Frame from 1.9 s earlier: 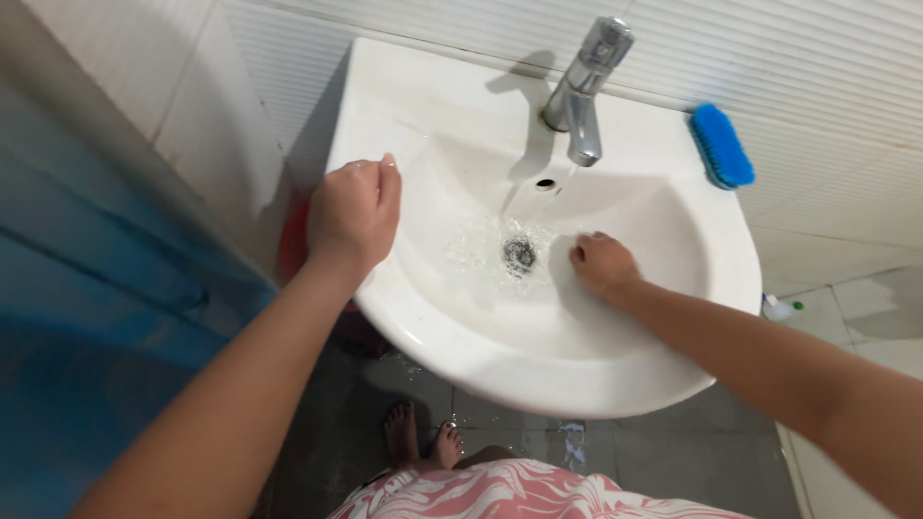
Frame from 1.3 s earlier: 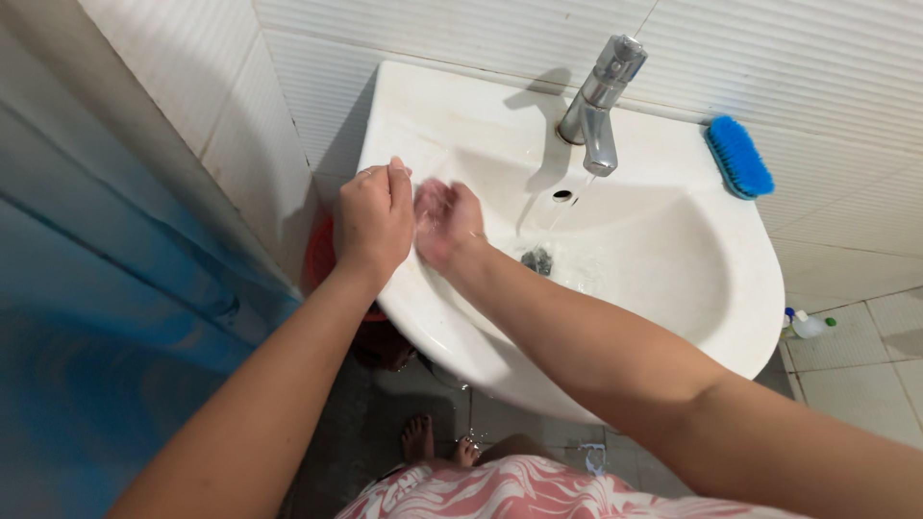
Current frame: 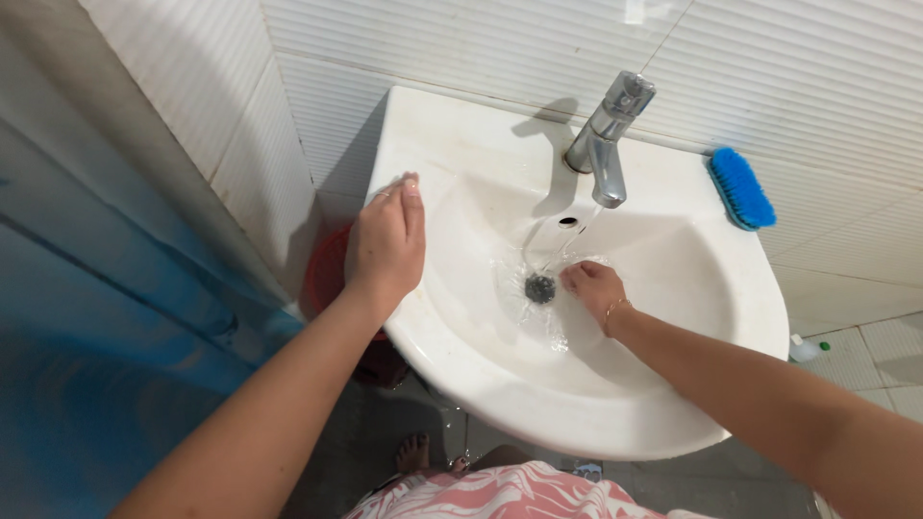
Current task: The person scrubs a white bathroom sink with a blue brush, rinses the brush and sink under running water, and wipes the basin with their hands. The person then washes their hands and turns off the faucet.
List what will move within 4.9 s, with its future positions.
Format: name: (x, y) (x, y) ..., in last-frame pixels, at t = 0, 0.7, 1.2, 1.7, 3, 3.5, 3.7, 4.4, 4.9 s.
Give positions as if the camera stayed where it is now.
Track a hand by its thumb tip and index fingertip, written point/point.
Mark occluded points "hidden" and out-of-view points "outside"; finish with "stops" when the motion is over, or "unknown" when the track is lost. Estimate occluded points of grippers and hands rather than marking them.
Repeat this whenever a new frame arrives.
left hand: (413, 186)/(418, 180) (420, 196)/(392, 168) (427, 218)/(403, 175) (419, 219)/(399, 174) (385, 173)/(405, 176) (328, 177)/(371, 160) (368, 184)/(384, 170) (618, 412)/(580, 413) (545, 279)/(536, 279)
right hand: (571, 274)/(565, 277) (412, 121)/(411, 105) (507, 239)/(522, 185) (530, 268)/(519, 271) (564, 269)/(548, 272) (449, 181)/(424, 169) (379, 278)/(371, 221) (703, 337)/(709, 295) (763, 325)/(782, 296)

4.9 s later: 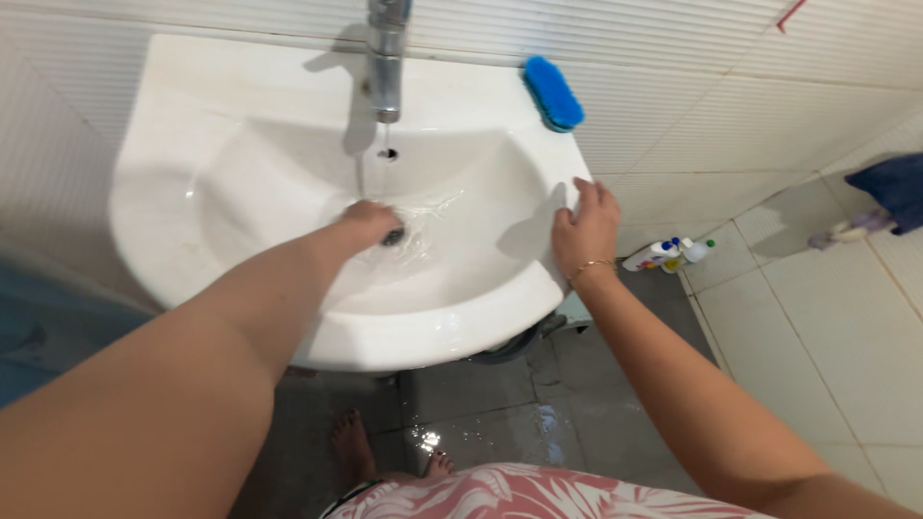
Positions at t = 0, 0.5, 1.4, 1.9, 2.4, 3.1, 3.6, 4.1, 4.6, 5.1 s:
left hand: (393, 224)/(387, 227) (513, 228)/(525, 246) (325, 328)/(304, 333) (447, 216)/(445, 228) (438, 194)/(454, 194) (507, 293)/(496, 262) (384, 210)/(396, 213) (466, 66)/(495, 72) (540, 121)/(520, 79) (489, 291)/(490, 270)
right hand: (562, 210)/(574, 179) (564, 207)/(568, 183) (532, 223)/(530, 204) (574, 211)/(600, 188) (590, 204)/(596, 194) (569, 212)/(584, 187) (572, 212)/(583, 187) (571, 210)/(585, 184) (562, 201)/(582, 180) (542, 133)/(561, 101)

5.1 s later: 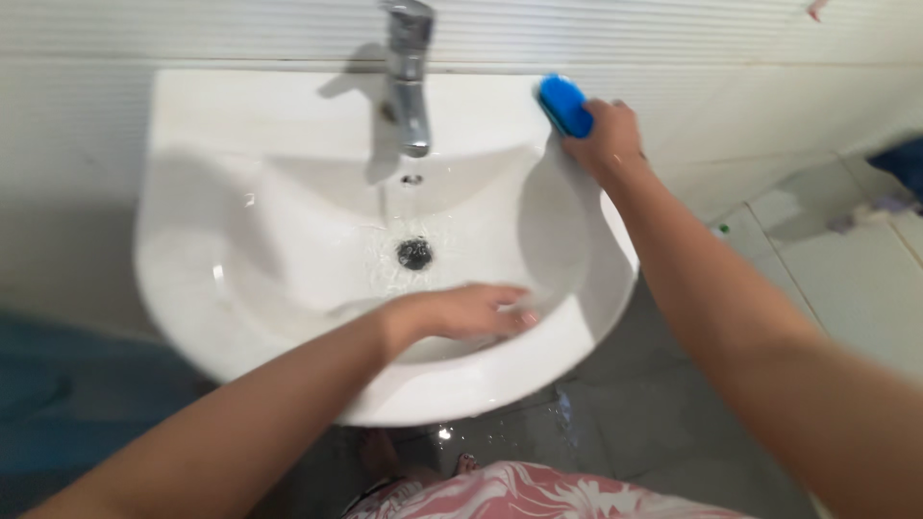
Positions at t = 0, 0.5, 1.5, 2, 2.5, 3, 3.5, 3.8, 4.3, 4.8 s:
blue scrub brush: (567, 108) (328, 275) (350, 265) (116, 238) (83, 246) (77, 242) (95, 244) (97, 246) (87, 238) (389, 223)
left hand: (531, 323)/(524, 293) (333, 242)/(307, 256) (327, 213)/(333, 244) (56, 181)/(84, 222) (36, 206)/(59, 230) (29, 204)/(56, 226) (42, 203)/(66, 226) (47, 199)/(66, 221) (44, 197)/(60, 218) (366, 187)/(376, 206)
right hand: (567, 143)/(584, 107) (427, 236)/(432, 231) (436, 225)/(434, 234) (265, 154)/(249, 144) (297, 114)/(345, 81) (350, 300)/(317, 290) (349, 268)/(336, 278) (395, 184)/(401, 186) (502, 121)/(509, 119) (413, 214)/(413, 188)

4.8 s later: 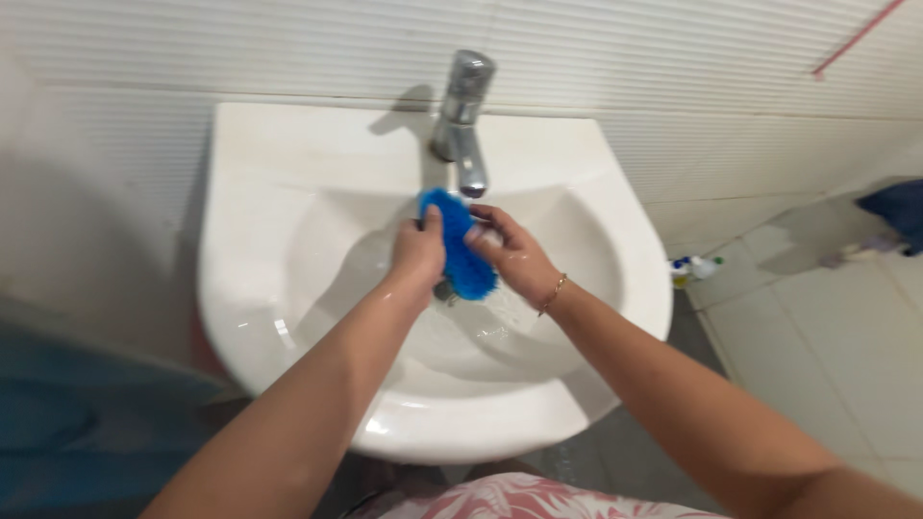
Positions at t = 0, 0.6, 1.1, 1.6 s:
blue scrub brush: (459, 245) (601, 144) (653, 145) (663, 157)
left hand: (433, 210)/(437, 228) (474, 197)/(475, 202) (486, 212)/(486, 204) (437, 364)/(429, 346)
right hand: (479, 238)/(476, 213) (602, 141)/(621, 114) (580, 158)/(593, 130) (491, 196)/(483, 196)

